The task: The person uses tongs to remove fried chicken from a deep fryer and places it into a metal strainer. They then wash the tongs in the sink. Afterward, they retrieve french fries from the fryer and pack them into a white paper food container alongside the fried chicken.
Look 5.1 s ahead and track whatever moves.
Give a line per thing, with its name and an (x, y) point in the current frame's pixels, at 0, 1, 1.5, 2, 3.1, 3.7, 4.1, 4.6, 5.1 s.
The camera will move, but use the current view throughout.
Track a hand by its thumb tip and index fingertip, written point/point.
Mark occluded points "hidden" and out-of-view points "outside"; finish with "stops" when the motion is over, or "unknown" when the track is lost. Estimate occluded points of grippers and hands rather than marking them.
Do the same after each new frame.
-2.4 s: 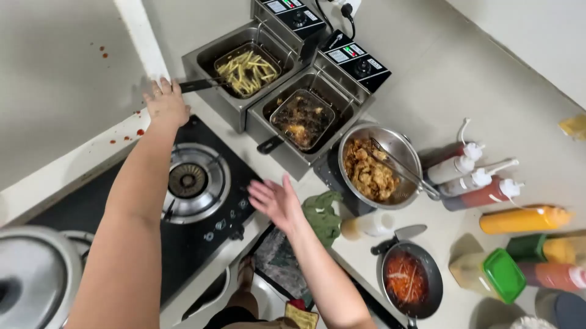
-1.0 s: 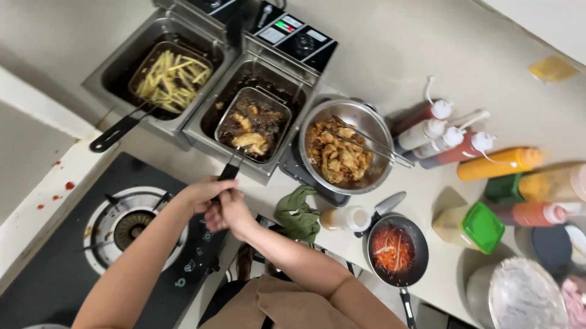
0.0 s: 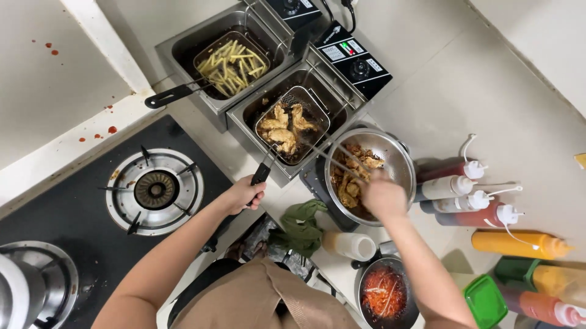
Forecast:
wire fryer basket of french fries: (231, 66) (231, 66) (231, 66) (231, 66) (228, 61) (236, 43) (242, 46) (241, 52) (258, 91)
long metal tongs with sauce-stained tips: (341, 163) (309, 134) (336, 146) (373, 154) (390, 201) (391, 203) (397, 200) (398, 202) (411, 197)
left hand: (267, 184)/(264, 186) (279, 184)/(280, 186) (268, 178)/(267, 182) (268, 158)/(266, 164) (147, 72)/(148, 78) (148, 44)/(149, 46) (158, 77)/(160, 66) (156, 70)/(139, 40) (115, 181)/(72, 189)
right hand: (355, 184)/(373, 181) (323, 155)/(329, 153) (346, 168)/(357, 171) (382, 185)/(394, 192) (390, 224)/(392, 243) (392, 225)/(394, 243) (397, 224)/(403, 239) (397, 229)/(406, 239) (411, 232)/(415, 236)

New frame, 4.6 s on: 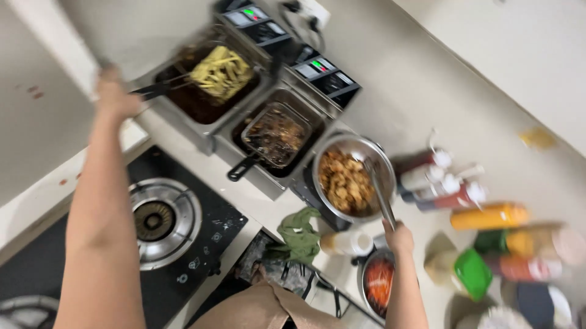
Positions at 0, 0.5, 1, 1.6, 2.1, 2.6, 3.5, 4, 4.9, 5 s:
wire fryer basket of french fries: (218, 71) (253, 100) hidden hidden hidden hidden hidden hidden hidden hidden
long metal tongs with sauce-stained tips: (380, 195) (392, 188) (402, 185) (355, 180) (459, 293) outside (304, 306) (244, 292) (285, 250) hidden
metal tongs with slotted tips: hidden hidden hidden hidden hidden (337, 271) (337, 271) (337, 271) (331, 293) (336, 305)
left hand: (137, 94)/(117, 67) (127, 196)/(92, 205) outside outside outside outside outside (260, 313)/(258, 313) (284, 262)/(275, 251) (288, 256)/(282, 242)
right hand: (384, 220)/(392, 228) (397, 219)/(401, 223) (405, 216)/(406, 222) (356, 224)/(358, 229) (441, 325)/outside outside outside (296, 270)/(304, 267) (331, 313)/(322, 314) (338, 327)/(326, 328)

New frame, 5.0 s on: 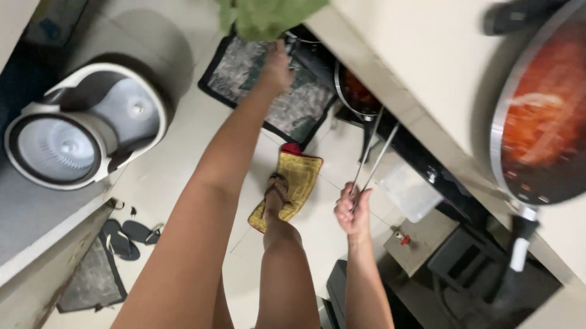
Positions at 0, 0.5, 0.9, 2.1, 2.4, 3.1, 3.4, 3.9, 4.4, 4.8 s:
metal tongs with slotted tips: (374, 157) (415, 301) outside outside outside outside outside outside outside outside
left hand: (295, 70)/(283, 40) (337, 217)/(336, 187) outside outside outside outside outside outside outside outside
right hand: (370, 190)/(348, 192) outside/(368, 328) outside outside outside outside outside outside outside outside

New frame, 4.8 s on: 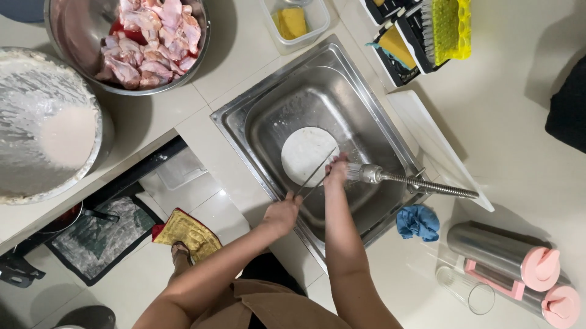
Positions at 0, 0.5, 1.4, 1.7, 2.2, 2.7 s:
metal tongs with slotted tips: (311, 180) (315, 165) (312, 178) (307, 174) (316, 193) (306, 198)
left hand: (292, 225)/(297, 201) (316, 187)/(315, 183) (306, 189)/(306, 196) (300, 182)/(301, 190) (310, 204)/(310, 212) (297, 211)/(298, 220)
right hand: (346, 153)/(337, 153) (338, 152)/(325, 160) (328, 149)/(324, 148) (310, 156)/(308, 156) (338, 152)/(329, 153) (374, 164)/(380, 160)

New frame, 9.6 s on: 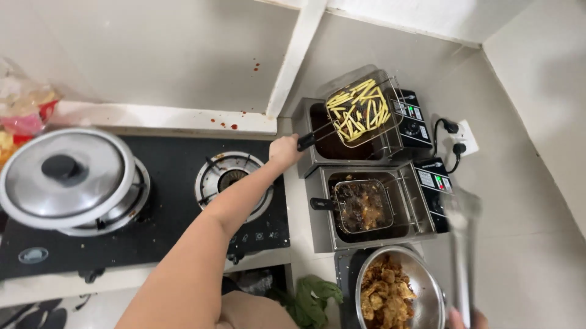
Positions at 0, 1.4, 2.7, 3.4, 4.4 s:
wire fryer basket of french fries: (359, 110) (357, 115) (353, 125) (354, 168) (343, 165)
metal tongs with slotted tips: (462, 256) (363, 130) (386, 131) (388, 157) (410, 183)
small bunch of french fries: hidden hidden (381, 90) (375, 128) (395, 149)
left hand: (305, 152)/(295, 145) (305, 171)/(291, 166) (304, 168)/(294, 162) (310, 167)/(304, 161) (301, 160)/(293, 151)
right hand: (445, 294)/(454, 289) (361, 144)/(361, 151) (389, 164)/(395, 167) (388, 186)/(396, 188) (413, 217)/(413, 218)

